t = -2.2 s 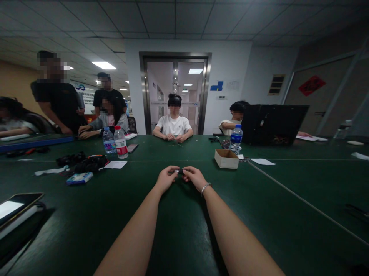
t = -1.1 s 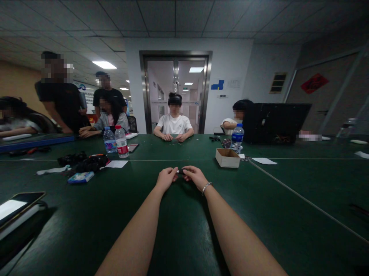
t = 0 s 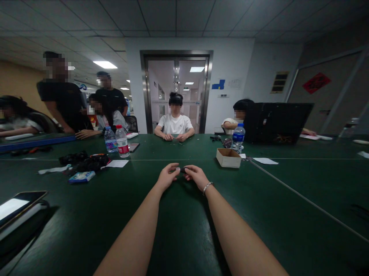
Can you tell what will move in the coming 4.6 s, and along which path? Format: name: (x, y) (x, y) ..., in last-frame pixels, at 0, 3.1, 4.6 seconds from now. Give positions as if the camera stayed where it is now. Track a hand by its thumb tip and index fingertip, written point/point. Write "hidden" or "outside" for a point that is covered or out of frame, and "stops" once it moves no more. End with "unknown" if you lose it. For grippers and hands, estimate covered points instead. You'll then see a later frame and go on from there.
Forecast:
small black device with a silver metal tip: (182, 170) (231, 199) (184, 173)
right hand: (184, 170)/(184, 168) (226, 204)/(224, 199) (182, 178)/(182, 172)

